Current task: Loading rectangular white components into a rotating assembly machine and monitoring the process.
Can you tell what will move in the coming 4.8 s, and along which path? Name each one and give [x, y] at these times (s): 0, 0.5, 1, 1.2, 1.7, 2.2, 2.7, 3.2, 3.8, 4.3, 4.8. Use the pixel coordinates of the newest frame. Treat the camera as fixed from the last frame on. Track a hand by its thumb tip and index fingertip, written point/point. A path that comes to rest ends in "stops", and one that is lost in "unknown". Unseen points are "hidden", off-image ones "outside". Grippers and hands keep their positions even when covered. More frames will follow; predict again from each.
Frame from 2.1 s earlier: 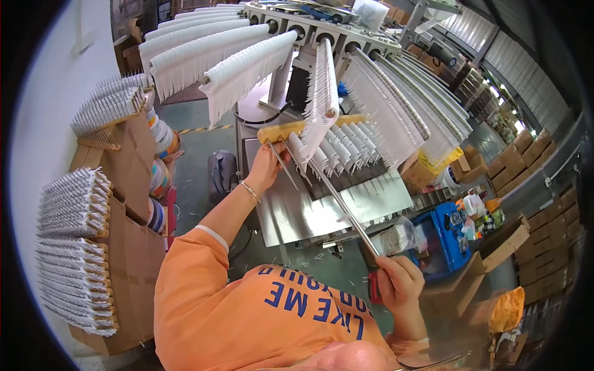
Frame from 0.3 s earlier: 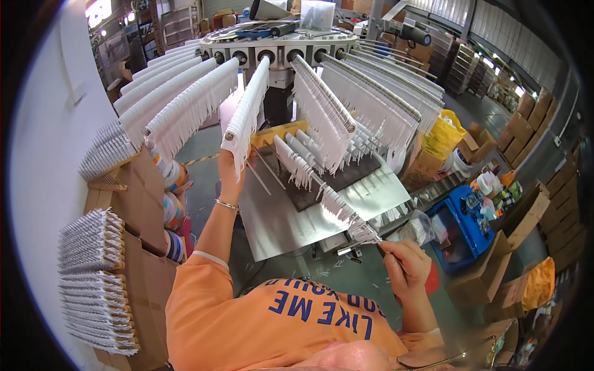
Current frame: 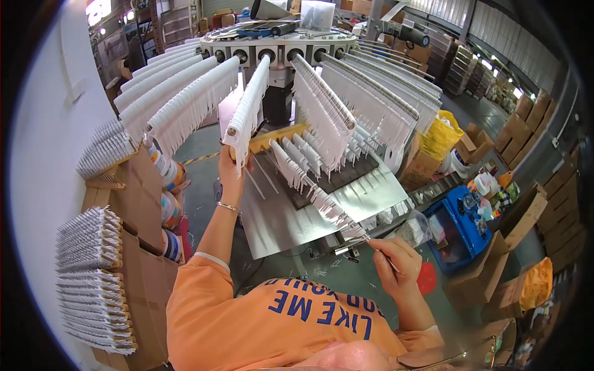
long metal transfer rod: [351, 223] [342, 224] [323, 206] [318, 204] [349, 218] [351, 216] [373, 251] [451, 239] [460, 166] [441, 152] [444, 147]
row of white components: [317, 193] [315, 194] [305, 177] [322, 199] [352, 217] [354, 222] [366, 255] [425, 245] [439, 163] [422, 158] [424, 163]
left hand: [246, 150]/[242, 147] [258, 157]/[269, 159] [274, 158]/[278, 155] [288, 177]/[290, 174] [293, 182]/[290, 153] [306, 205]/[311, 171] [328, 233]/[329, 229] [411, 261]/[406, 268] [458, 201]/[458, 204] [450, 176]/[449, 174] [441, 130]/[440, 128]
right hand: [378, 251]/[376, 241] [375, 258]/[371, 249] [349, 235]/[344, 230] [355, 244]/[348, 241] [392, 260]/[382, 259] [404, 263]/[402, 259] [429, 266]/[428, 262] [484, 216]/[481, 212] [456, 209]/[458, 207] [465, 181]/[465, 178] [462, 166]/[464, 164]

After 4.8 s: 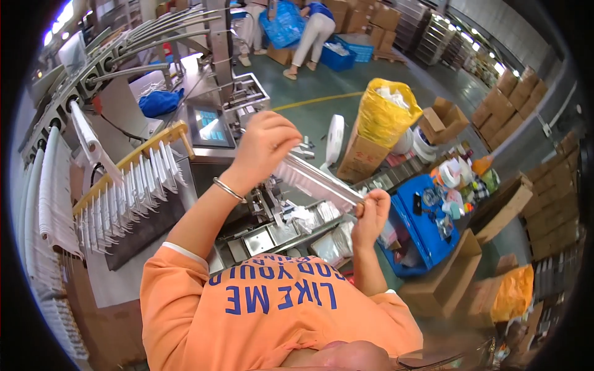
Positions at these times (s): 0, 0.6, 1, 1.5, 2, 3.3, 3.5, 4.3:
long metal transfer rod: [316, 172] [333, 136] [338, 138] [315, 167] [283, 221] [149, 63] [142, 69] [152, 70]
row of white components: [314, 181] [332, 147] [339, 151] [314, 174] [280, 231] [160, 80] [155, 81] [155, 83]
left hand: [298, 143]/[296, 140] [279, 110]/[283, 102] [275, 125]/[278, 121] [249, 166]/[253, 161] [200, 197]/[203, 192] [172, 254]/[166, 241] [169, 262]/[168, 258] [168, 261]/[168, 260]
right hand: [369, 198]/[372, 195] [397, 151]/[397, 150] [394, 140]/[392, 138] [388, 154]/[383, 151] [392, 227]/[385, 225] [240, 46]/[227, 58] [227, 43]/[216, 69] [242, 46]/[227, 70]

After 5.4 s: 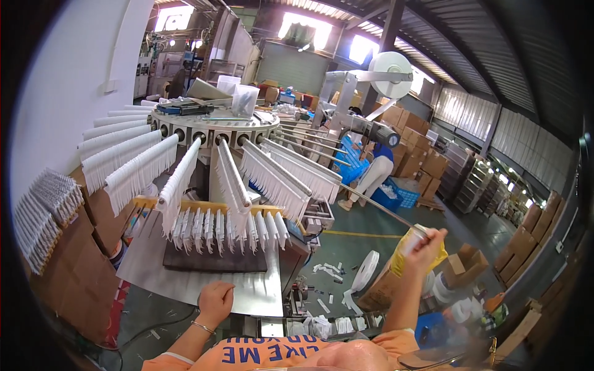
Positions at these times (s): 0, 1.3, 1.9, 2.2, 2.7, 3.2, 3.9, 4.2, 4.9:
long metal transfer rod: [379, 206] [170, 315] [190, 271] [190, 272] [182, 278] [175, 282] [166, 265] [175, 275] [174, 278]
row of white components: hidden [162, 218] [162, 218] [162, 218] [180, 228] [181, 225] [152, 228] [154, 227] [148, 283]
left hand: [230, 290]/[232, 289] [165, 311]/[168, 325] [185, 276]/[195, 287] [171, 257]/[172, 263] [177, 221]/[182, 220] [180, 219]/[189, 217] [177, 230]/[186, 230] [179, 230]/[187, 230] [172, 265]/[181, 265]
right hand: [443, 232]/[433, 239] [227, 316]/[222, 320] [182, 314]/[178, 305] [193, 313]/[188, 304] [193, 327]/[186, 322] [187, 349]/[183, 343] [172, 317]/[167, 312] [183, 345]/[178, 339] [180, 343]/[173, 337]

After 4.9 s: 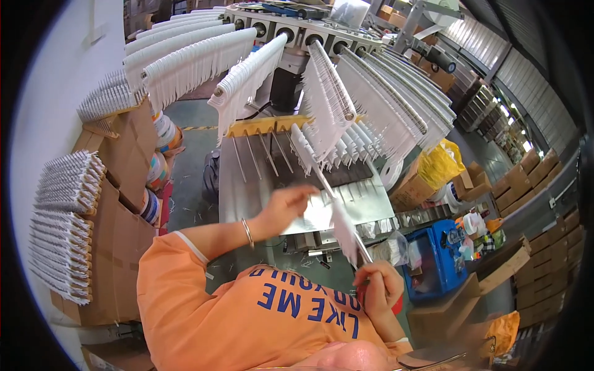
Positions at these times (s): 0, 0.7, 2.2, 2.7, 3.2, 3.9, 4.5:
long metal transfer rod: [339, 209] [340, 211] [390, 257] [449, 201] [450, 188] [433, 158] [442, 155]
row of white components: [342, 227] [338, 208] [401, 260] [462, 202] [460, 188] [443, 154] [454, 157]
left hand: [305, 195]/[313, 191] [308, 182]/[315, 177] [346, 267]/[335, 275] [439, 234]/[439, 239] [455, 211]/[457, 206] [450, 181]/[451, 177] [439, 149]/[439, 145]
right hand: [376, 271]/[365, 270] [370, 254]/[359, 253] [430, 238]/[430, 235] [433, 249]/[437, 244] [460, 221]/[461, 218] [452, 183]/[453, 181] [456, 168]/[457, 168]

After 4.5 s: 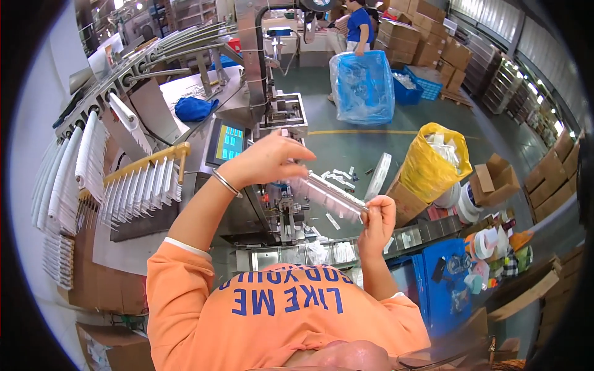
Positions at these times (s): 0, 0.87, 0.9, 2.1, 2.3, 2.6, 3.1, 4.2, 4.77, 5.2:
long metal transfer rod: [320, 184] [326, 179] [326, 179] [330, 179] [333, 183] [334, 177] [350, 186] [246, 270] [225, 191] [168, 115]
row of white components: [320, 193] [325, 189] [325, 190] [329, 190] [340, 196] [334, 187] [348, 199] [247, 275] [230, 200] [176, 137]
left hand: [303, 172]/[311, 163] [308, 166]/[311, 162] [308, 167]/[311, 163] [294, 156]/[299, 146] [314, 178]/[317, 170] [268, 131]/[271, 121] [286, 173]/[293, 171] [183, 232]/[190, 232] [155, 143]/[150, 122] [150, 150]/[141, 125]
right hand: [373, 205]/[373, 204] [389, 201]/[388, 200] [389, 201]/[388, 201] [404, 201]/[403, 200] [401, 200]/[400, 200] [409, 203]/[410, 203] [422, 194]/[418, 192] [350, 298]/[341, 294] [378, 274]/[346, 264] [245, 149]/[233, 137]

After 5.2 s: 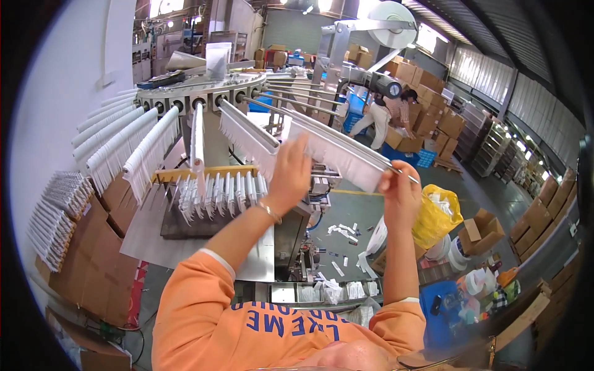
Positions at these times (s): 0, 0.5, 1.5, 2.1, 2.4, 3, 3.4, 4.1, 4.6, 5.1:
long metal transfer rod: [348, 141] [294, 117] [298, 123] [395, 219] [298, 267] [184, 248] [167, 237] [177, 250] [185, 255] [190, 256]
row of white components: [339, 156] [290, 127] [280, 138] stops
row of white components: hidden hidden [186, 198] [186, 198] [186, 198] [186, 198] [187, 195] [182, 249] [187, 253] [190, 258]
left hand: [305, 158]/[309, 138] [248, 250]/[251, 243] [231, 251]/[233, 249] [227, 252]/[228, 252] [217, 253]/[220, 251] [189, 199]/[196, 190] [194, 195]/[197, 188] [201, 189]/[205, 189] [204, 185]/[208, 188] [199, 233]/[209, 230]
right hand: [406, 169]/[395, 164] [360, 132]/[345, 133] [356, 135]/[341, 147] [452, 244]/[440, 249] [359, 299]/[349, 298] [193, 316]/[197, 307] [173, 279]/[169, 270] [185, 301]/[180, 293] [189, 320]/[187, 312] [199, 298]/[194, 290]

